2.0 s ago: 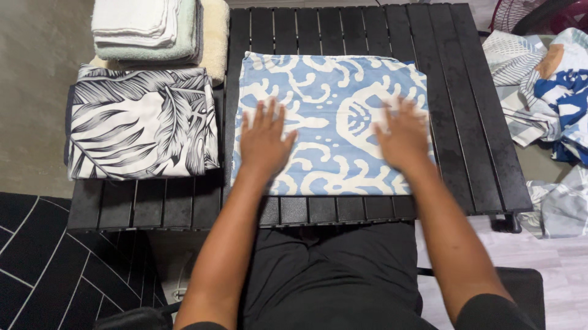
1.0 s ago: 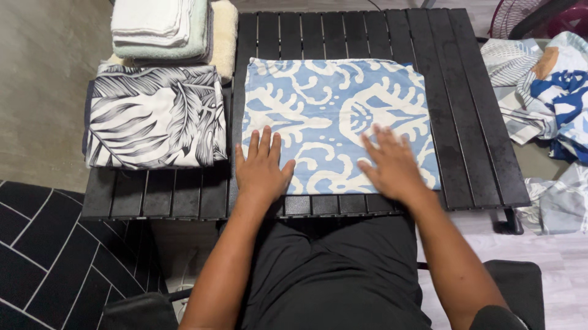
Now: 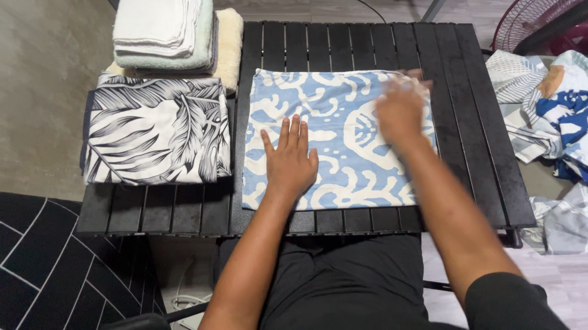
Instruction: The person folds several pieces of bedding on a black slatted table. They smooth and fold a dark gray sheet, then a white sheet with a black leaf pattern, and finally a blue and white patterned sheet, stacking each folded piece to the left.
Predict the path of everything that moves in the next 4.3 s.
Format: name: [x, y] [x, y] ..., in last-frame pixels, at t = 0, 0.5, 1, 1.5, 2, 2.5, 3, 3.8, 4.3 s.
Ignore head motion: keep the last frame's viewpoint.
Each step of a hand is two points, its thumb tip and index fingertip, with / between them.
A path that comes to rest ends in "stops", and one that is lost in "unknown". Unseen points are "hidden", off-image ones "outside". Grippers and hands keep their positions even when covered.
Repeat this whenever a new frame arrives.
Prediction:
left hand: [312, 151]/[301, 122] [313, 152]/[302, 123] [320, 142]/[313, 119] [307, 102]/[301, 76] [337, 114]/[336, 91] [337, 150]/[330, 121] [324, 168]/[316, 138] [314, 176]/[304, 144] [315, 175]/[305, 143]
right hand: [373, 105]/[379, 89] [353, 95]/[357, 72] [354, 121]/[359, 100] [347, 129]/[350, 108] [350, 128]/[353, 108] [351, 128]/[355, 107] [351, 128]/[355, 106] [385, 148]/[392, 121] [366, 111]/[368, 84]

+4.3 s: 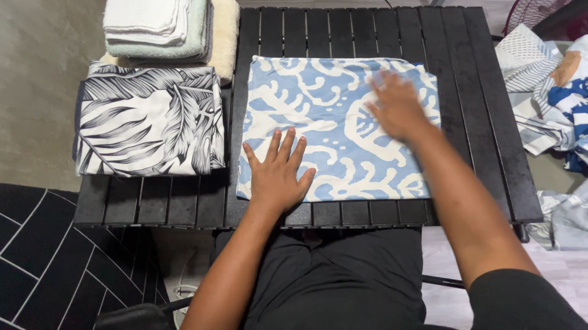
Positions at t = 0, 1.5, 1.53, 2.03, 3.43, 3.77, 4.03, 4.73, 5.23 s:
blue and white patterned sheet: [341, 128] [362, 114] [360, 113] [348, 123] [340, 126] [346, 130] [346, 125] [352, 134] [350, 131]
right hand: [366, 105]/[369, 77] [497, 22]/[495, 11] [488, 23]/[486, 9] [340, 116]/[344, 89] [396, 137]/[400, 115] [408, 203]/[401, 175] [426, 183]/[419, 168] [429, 89]/[436, 87] [433, 71]/[442, 81]

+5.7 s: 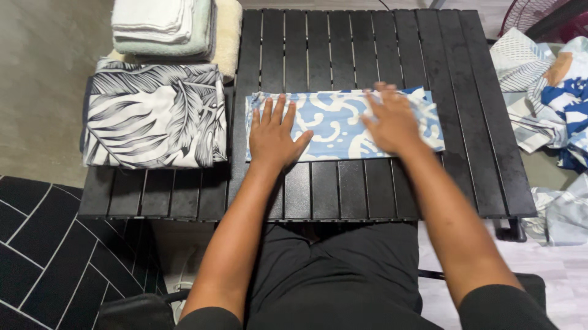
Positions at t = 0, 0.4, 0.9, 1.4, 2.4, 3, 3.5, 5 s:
left hand: [310, 132]/[290, 101] [306, 133]/[280, 99] [328, 126]/[324, 100] [289, 125]/[269, 100] [290, 143]/[271, 114] [290, 145]/[271, 116] [295, 150]/[269, 115] [309, 130]/[300, 104]
right hand: [359, 115]/[365, 87] [353, 117]/[360, 97] [371, 115]/[376, 96] [349, 127]/[359, 102] [352, 122]/[359, 97] [375, 130]/[378, 104] [371, 159]/[381, 119] [313, 135]/[316, 109]

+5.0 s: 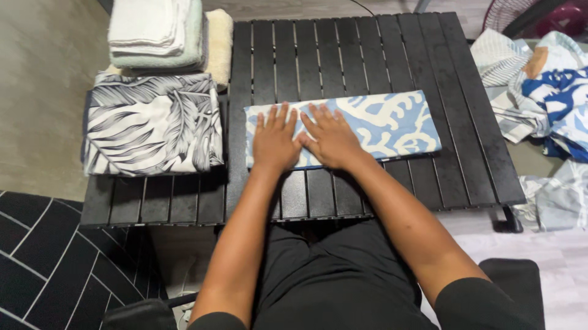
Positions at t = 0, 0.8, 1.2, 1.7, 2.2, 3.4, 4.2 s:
blue and white patterned sheet: [342, 130] [341, 131] [341, 131] [341, 131] [338, 119] [347, 138] [339, 130]
left hand: [304, 132]/[294, 108] [298, 134]/[284, 108] [299, 134]/[285, 108] [299, 135]/[285, 108] [300, 131]/[278, 109] [317, 157]/[314, 165] [315, 119]/[299, 90]
right hand: [308, 137]/[309, 112] [353, 127]/[357, 103] [341, 126]/[346, 107] [369, 123]/[375, 119] [358, 123]/[362, 110] [393, 167]/[382, 156] [363, 113]/[377, 96]

